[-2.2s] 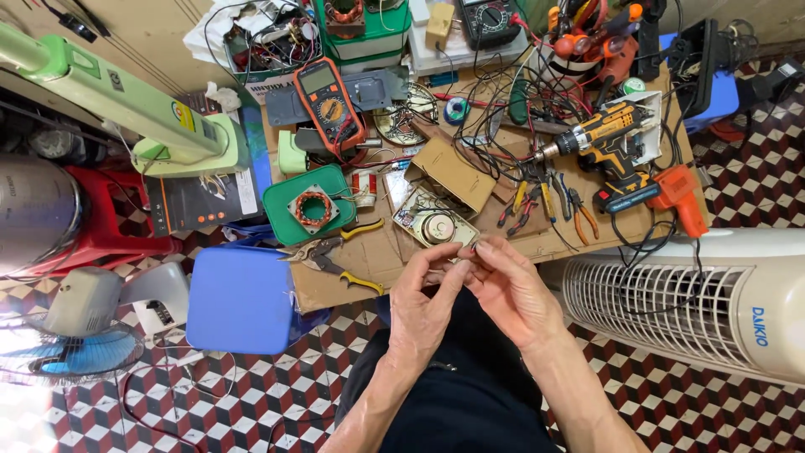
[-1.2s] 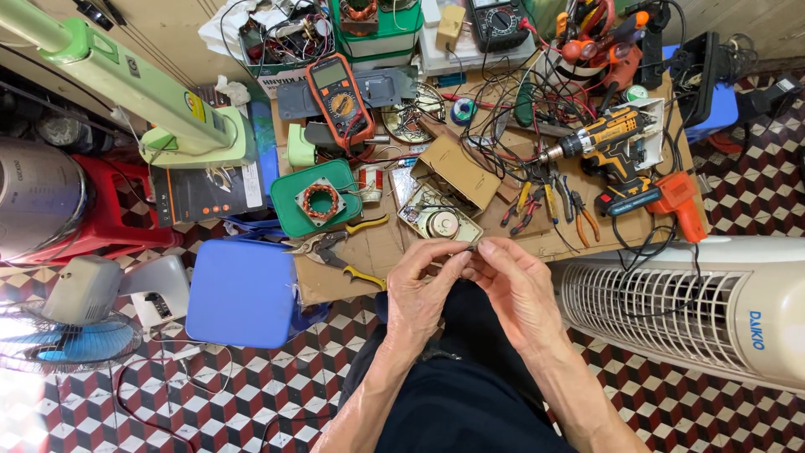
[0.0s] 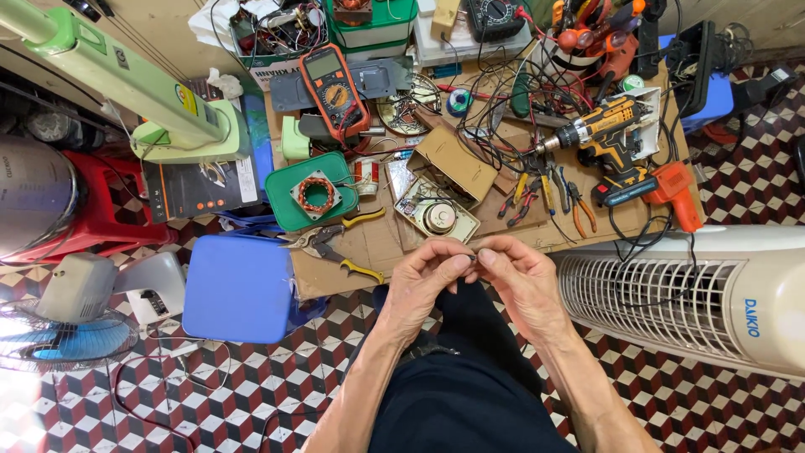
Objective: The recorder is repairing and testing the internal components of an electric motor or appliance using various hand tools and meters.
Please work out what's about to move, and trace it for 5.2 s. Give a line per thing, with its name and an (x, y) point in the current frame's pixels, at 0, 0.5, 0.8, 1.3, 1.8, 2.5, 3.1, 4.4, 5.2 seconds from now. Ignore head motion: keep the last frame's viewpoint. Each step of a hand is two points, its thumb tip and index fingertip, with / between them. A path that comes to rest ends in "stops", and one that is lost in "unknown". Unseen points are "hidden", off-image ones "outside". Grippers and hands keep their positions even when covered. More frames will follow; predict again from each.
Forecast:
small electronic component with thin wire leads: (474, 258) (477, 259) (474, 252) (480, 251) (479, 252) (475, 252) (497, 229) (556, 188) (543, 190)
left hand: (462, 260)/(467, 256) (465, 261)/(469, 258) (463, 257)/(468, 248) (469, 257)/(473, 247) (469, 258)/(472, 248) (467, 260)/(467, 249) (489, 241)/(489, 228) (556, 195)/(553, 189) (542, 201)/(534, 194)
right hand: (489, 257)/(477, 248) (490, 260)/(482, 250) (487, 261)/(481, 249) (492, 259)/(487, 245) (491, 260)/(485, 248) (485, 261)/(481, 249) (508, 238)/(503, 230) (570, 188)/(557, 186) (555, 185)/(542, 186)

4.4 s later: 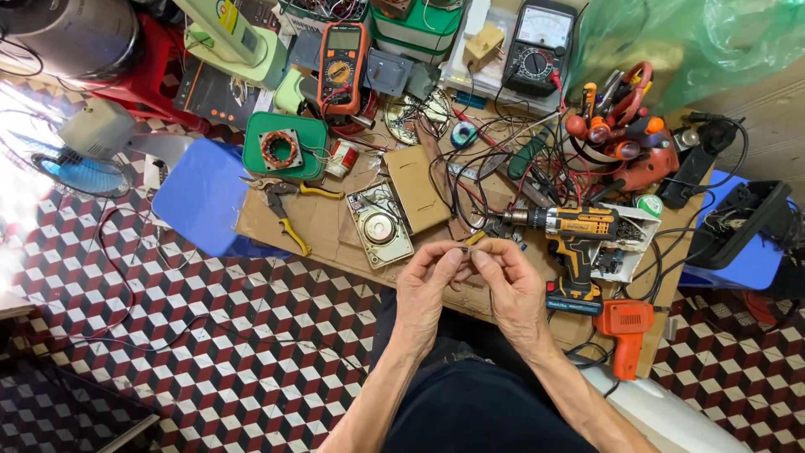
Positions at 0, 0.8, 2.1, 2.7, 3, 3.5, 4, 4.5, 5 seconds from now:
small electronic component with thin wire leads: (465, 250) (454, 246) (357, 253) (367, 252) (370, 251) (356, 239) (352, 236) (356, 235) (364, 232)
left hand: (455, 257)/(461, 250) (442, 255)/(443, 244) (347, 254)/(356, 258) (358, 255)/(367, 259) (360, 252)/(367, 257) (340, 244)/(356, 243) (340, 237)/(351, 241) (345, 235)/(354, 238) (356, 231)/(363, 232)
right hand: (480, 259)/(474, 251) (468, 248)/(461, 242) (359, 259)/(361, 251) (368, 256)/(373, 248) (371, 254)/(376, 246) (361, 243)/(362, 240) (357, 240)/(356, 237) (359, 244)/(363, 232) (367, 238)/(369, 229)

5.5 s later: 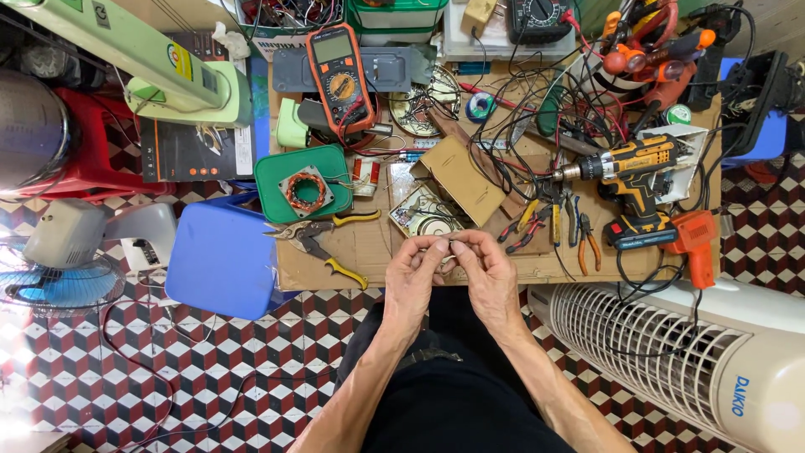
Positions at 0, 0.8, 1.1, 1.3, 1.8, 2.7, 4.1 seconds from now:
small electronic component with thin wire leads: (449, 243) (441, 246) (445, 249) (447, 252) (450, 256) (423, 247) (423, 256)
left hand: (440, 246)/(443, 242) (431, 250)/(438, 248) (433, 252)/(439, 250) (436, 254)/(442, 252) (439, 258)/(446, 258) (415, 249)/(427, 255) (420, 262)/(417, 249)
right hand: (459, 247)/(453, 238) (451, 255)/(448, 242) (453, 258)/(449, 245) (455, 260)/(452, 249) (457, 264)/(454, 252) (469, 263)/(464, 260) (475, 245)/(470, 242)

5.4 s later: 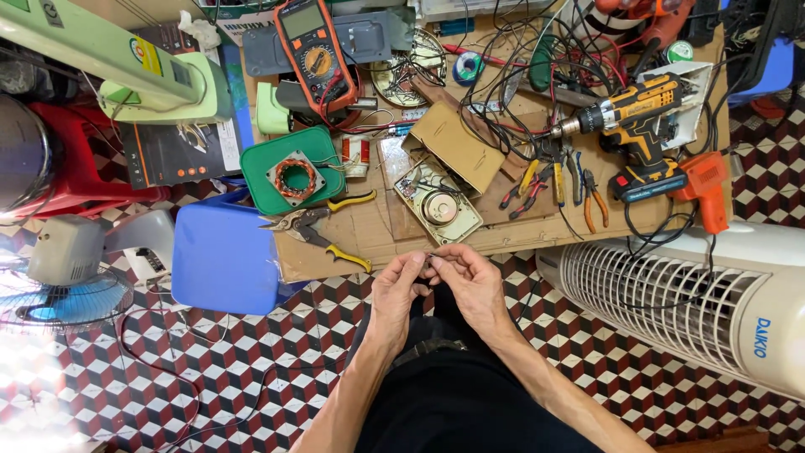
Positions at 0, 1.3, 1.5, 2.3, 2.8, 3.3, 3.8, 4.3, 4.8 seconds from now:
small electronic component with thin wire leads: (428, 255) (447, 243) (447, 243) (446, 245) (443, 247) (464, 226) (492, 193) (506, 203) (485, 231)
left hand: (416, 259)/(427, 258) (433, 244)/(442, 245) (433, 244)/(443, 245) (433, 244)/(445, 243) (431, 246)/(440, 246) (459, 227)/(464, 230) (483, 198)/(485, 194) (505, 211)/(502, 205) (486, 238)/(483, 233)
right hand: (438, 263)/(435, 253) (457, 254)/(452, 241) (458, 252)/(452, 240) (454, 255)/(452, 240) (451, 258)/(449, 243) (508, 265)/(499, 252) (604, 211)/(592, 198) (615, 154)/(596, 170) (586, 178)/(573, 195)

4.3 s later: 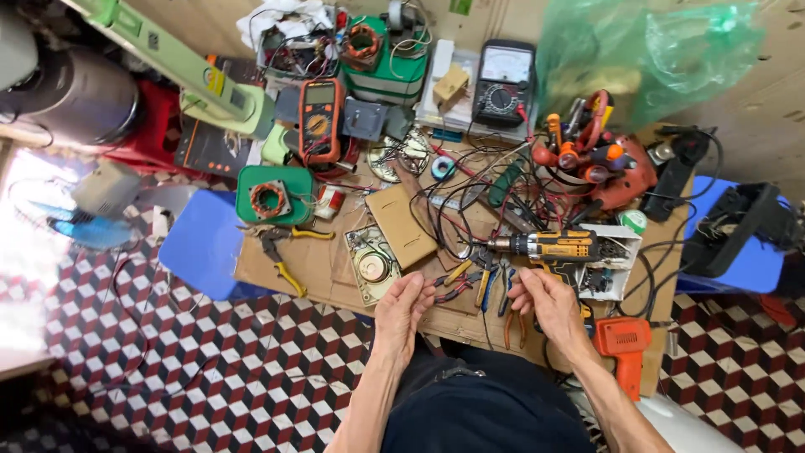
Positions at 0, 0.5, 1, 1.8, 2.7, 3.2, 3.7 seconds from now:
small electronic component with thin wire leads: (421, 276) (394, 290) (363, 265) (524, 234) (483, 264) (509, 250) (529, 239)
left hand: (415, 281)/(419, 277) (390, 296)/(394, 292) (358, 267)/(363, 264) (518, 233)/(519, 233) (484, 265)/(478, 265) (509, 251)/(505, 253) (527, 239)/(528, 243)
right hand: (527, 275)/(513, 283) (492, 284)/(483, 294) (440, 271)/(435, 264) (694, 266)/(670, 267) (726, 133)/(732, 127) (733, 134)/(737, 130) (619, 210)/(613, 210)

